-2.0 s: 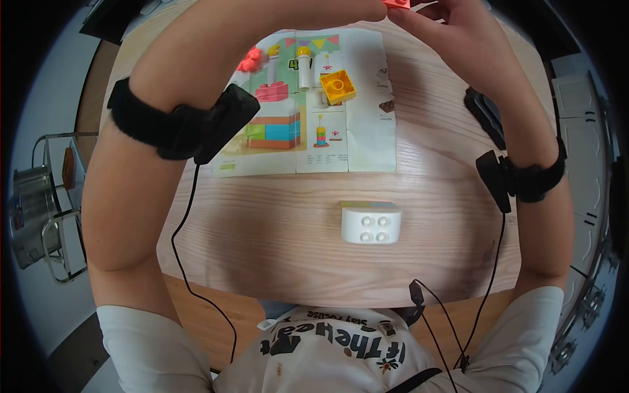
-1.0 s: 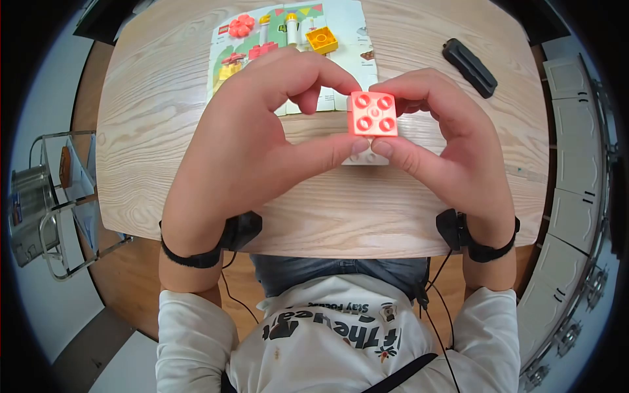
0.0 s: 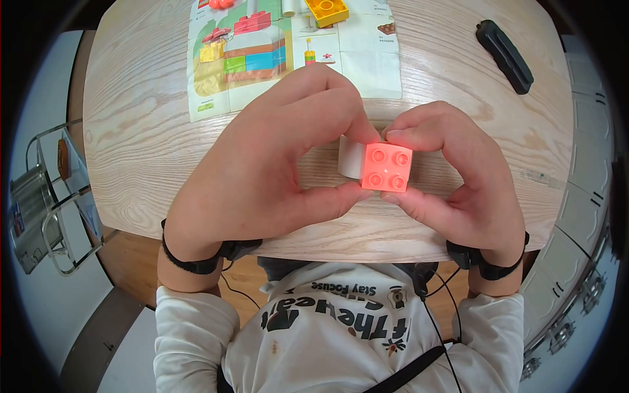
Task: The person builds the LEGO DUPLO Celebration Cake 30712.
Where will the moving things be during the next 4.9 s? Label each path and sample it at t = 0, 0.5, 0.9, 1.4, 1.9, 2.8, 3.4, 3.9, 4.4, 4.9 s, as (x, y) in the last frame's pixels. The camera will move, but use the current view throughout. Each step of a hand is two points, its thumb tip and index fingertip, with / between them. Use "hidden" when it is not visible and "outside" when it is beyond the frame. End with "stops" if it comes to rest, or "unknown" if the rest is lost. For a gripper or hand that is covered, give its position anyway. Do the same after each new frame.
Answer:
coral square brick: (386, 168) (385, 167) (386, 172) (382, 170) (371, 185) stops
white toy candle with yellow flame: (289, 7) (289, 7) (289, 7) (289, 7) outside outside (413, 155) (414, 184) (405, 180) (424, 187)
left hand: (346, 193)/(362, 148) (346, 190)/(364, 151) (345, 189)/(360, 154) (347, 193)/(357, 155) outside unknown
right hand: (398, 193)/(395, 147) (397, 194)/(397, 150) (399, 193)/(397, 153) (394, 201)/(391, 158) outside/(453, 11) unknown

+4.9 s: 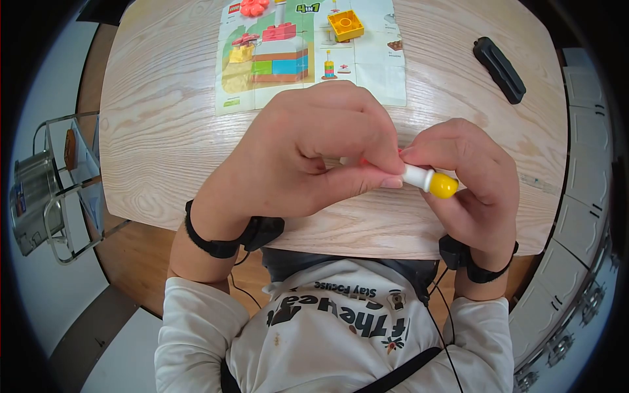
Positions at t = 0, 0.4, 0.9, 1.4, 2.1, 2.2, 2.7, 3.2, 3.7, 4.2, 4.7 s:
white toy candle with yellow flame: (425, 180) (423, 184) (416, 171) (406, 174) (405, 169) (403, 170) (398, 175) (401, 177) (402, 174) (404, 172) (378, 176)
left hand: (383, 186)/(390, 171) (384, 184)/(389, 170) (375, 172)/(390, 155) (366, 163)/(381, 155) (375, 176)/(393, 137) (379, 191)/(400, 142) (394, 215)/(399, 153) (388, 208)/(405, 162) (383, 200)/(405, 161) (378, 193)/(405, 161) (360, 124)/(349, 91)
right hand: (423, 183)/(413, 159) (427, 196)/(409, 162) (423, 187)/(409, 156) (412, 184)/(401, 156) (415, 180)/(402, 155) (416, 181)/(405, 155) (410, 177)/(412, 162) (411, 185)/(408, 158) (410, 186)/(407, 155) (407, 185)/(405, 152) (443, 116)/(441, 84)

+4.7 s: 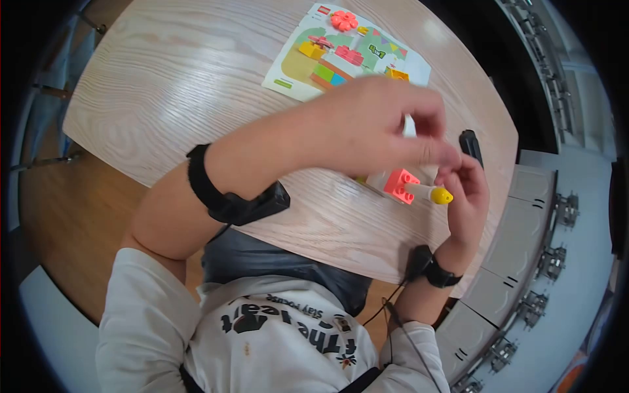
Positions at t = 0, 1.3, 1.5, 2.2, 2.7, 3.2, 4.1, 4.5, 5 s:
coral square brick: (401, 186) (391, 187) (388, 184) (392, 178) (395, 177) (410, 181) stops
layered brick cake base with white top: (378, 181) (383, 178) (391, 184) (397, 181) (398, 180) (405, 181) stops
white toy candle with yellow flame: (429, 194) (408, 198) (395, 196) (395, 179) (401, 178) (433, 184) stops
yellow square brick: (396, 76) (420, 182) (408, 190) (408, 188) (413, 188) stops
coral flower piece: (343, 21) (343, 21) (343, 21) (343, 21) (343, 21) (343, 21) (394, 124) (399, 147) (409, 154)
left hand: (440, 161)/(427, 138) (365, 192)/(397, 171) (368, 187)/(395, 172) (375, 184)/(395, 166) (370, 196)/(396, 163) (368, 30)/(350, 8) (427, 158)/(435, 134) (429, 164)/(441, 142) (438, 158)/(439, 141)
right hand: (443, 174)/(447, 154) (425, 197)/(430, 178) (416, 204)/(426, 193) (411, 200)/(418, 177) (411, 200)/(420, 178) (409, 206)/(420, 169) (445, 173)/(453, 157) (434, 180)/(444, 173) (436, 181)/(448, 169)

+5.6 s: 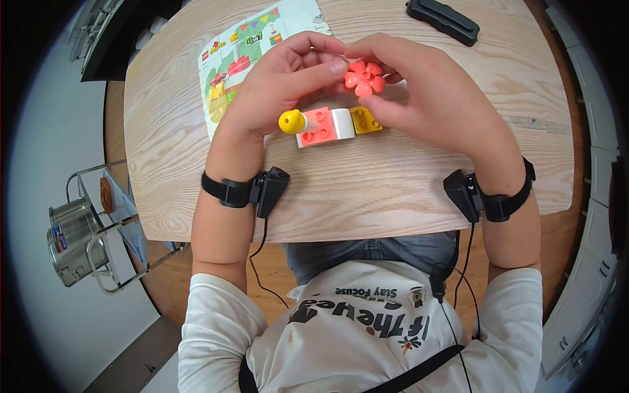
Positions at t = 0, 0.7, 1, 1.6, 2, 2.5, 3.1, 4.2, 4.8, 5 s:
coral square brick: (317, 127) (324, 129) (323, 127) (325, 127) (324, 125) (324, 126) (324, 126) (330, 120) (339, 108) (342, 107)
layered brick cake base with white top: (332, 125) (319, 131) (313, 128) (314, 127) (313, 126) (313, 127) (314, 127) (313, 126) (326, 120) (329, 120)
white toy candle with yellow flame: (299, 123) (324, 134) (322, 119) (328, 120) (326, 118) (324, 118) (323, 117) (331, 109) (335, 96) (339, 96)
coral flower piece: (365, 78) (361, 114) (358, 115) (360, 114) (361, 110) (360, 116) (362, 115) (362, 113) (373, 110) (370, 114)
left hand: (336, 66)/(341, 48) (308, 157)/(333, 107) (307, 149)/(327, 115) (305, 148)/(325, 118) (305, 147)/(325, 116) (308, 146)/(325, 115) (309, 147)/(325, 117) (310, 145)/(325, 114) (315, 143)/(324, 109) (316, 143)/(327, 109)
right hand: (368, 92)/(358, 57) (384, 134)/(361, 98) (380, 136)/(360, 100) (372, 142)/(357, 105) (372, 136)/(361, 96) (375, 142)/(357, 100) (375, 143)/(360, 99) (373, 133)/(371, 103) (374, 128)/(360, 92) (375, 126)/(347, 92)

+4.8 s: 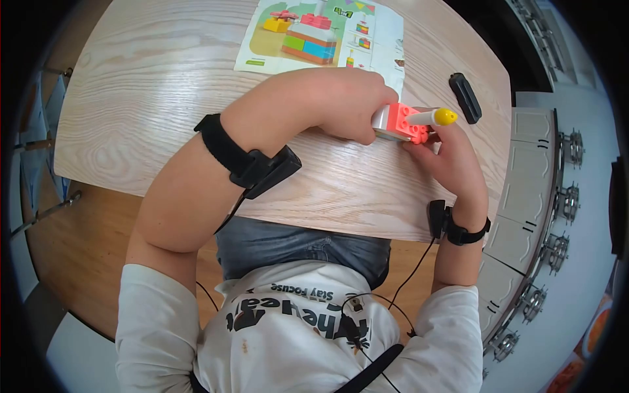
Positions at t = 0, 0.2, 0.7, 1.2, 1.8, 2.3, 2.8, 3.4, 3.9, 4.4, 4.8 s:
coral square brick: (401, 120) (402, 121) (399, 123) (410, 82) (419, 100) (433, 131) (434, 131) (437, 127) (438, 118) (438, 120) (434, 123)
layered brick cake base with white top: (385, 123) (386, 124) (380, 121) (400, 105) (405, 123) (407, 140) (404, 134) (405, 123) (403, 113) (403, 119) (406, 120)
white toy candle with yellow flame: (430, 118) (431, 119) (420, 122) (425, 55) (437, 76) (459, 123) (461, 127) (462, 128) (467, 124) (465, 122) (463, 128)
yellow square brick: (408, 141) (406, 142) (419, 130) (434, 117) hidden hidden hidden hidden hidden hidden hidden
coral flower piece: (420, 136) (419, 138) (419, 139) (452, 117) (432, 122) stops
left hand: (365, 135)/(379, 111) (364, 135)/(381, 112) (369, 135)/(385, 113) (387, 122)/(392, 91) (390, 135)/(397, 103) (395, 150)/(408, 126) (403, 140)/(412, 118) (405, 140)/(418, 109) (408, 154)/(416, 90) (401, 149)/(418, 96) (405, 158)/(424, 104)
right hand: (408, 147)/(412, 117) (412, 147)/(408, 112) (414, 154)/(414, 113) (441, 132)/(453, 98) (426, 136)/(433, 107) (476, 124)/(458, 112) (481, 120)/(464, 129) (479, 122)/(463, 132) (478, 127)/(464, 120) (477, 121)/(464, 110) (474, 132)/(466, 131)

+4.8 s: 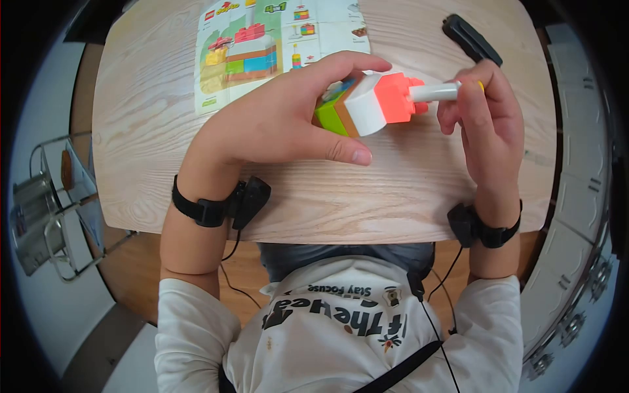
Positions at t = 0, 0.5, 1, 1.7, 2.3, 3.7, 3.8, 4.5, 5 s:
coral square brick: (395, 98) (397, 130) (393, 138) (409, 162) (399, 124) (414, 125) (412, 125) (410, 132) (404, 68)
layered brick cake base with white top: (352, 110) (375, 150) (364, 159) (346, 166) (357, 144) (364, 129) (364, 130) (361, 133) (366, 82)
white toy candle with yellow flame: (442, 91) (425, 114) (447, 123) (467, 165) (449, 128) (465, 136) (463, 134) (458, 137) (461, 43)
left hand: (363, 159)/(382, 75) (380, 142)/(380, 104) (383, 124)/(385, 124) (370, 154)/(365, 138) (366, 164)/(373, 117) (378, 147)/(377, 103) (378, 137)/(376, 100) (379, 130)/(372, 109) (361, 83)/(360, 59)
right hand: (458, 92)/(452, 92) (441, 89)/(460, 125) (418, 129)/(430, 134) (417, 180)/(430, 141) (392, 158)/(412, 137) (405, 160)/(421, 133) (403, 161)/(416, 132) (402, 161)/(406, 138) (416, 137)/(423, 89)

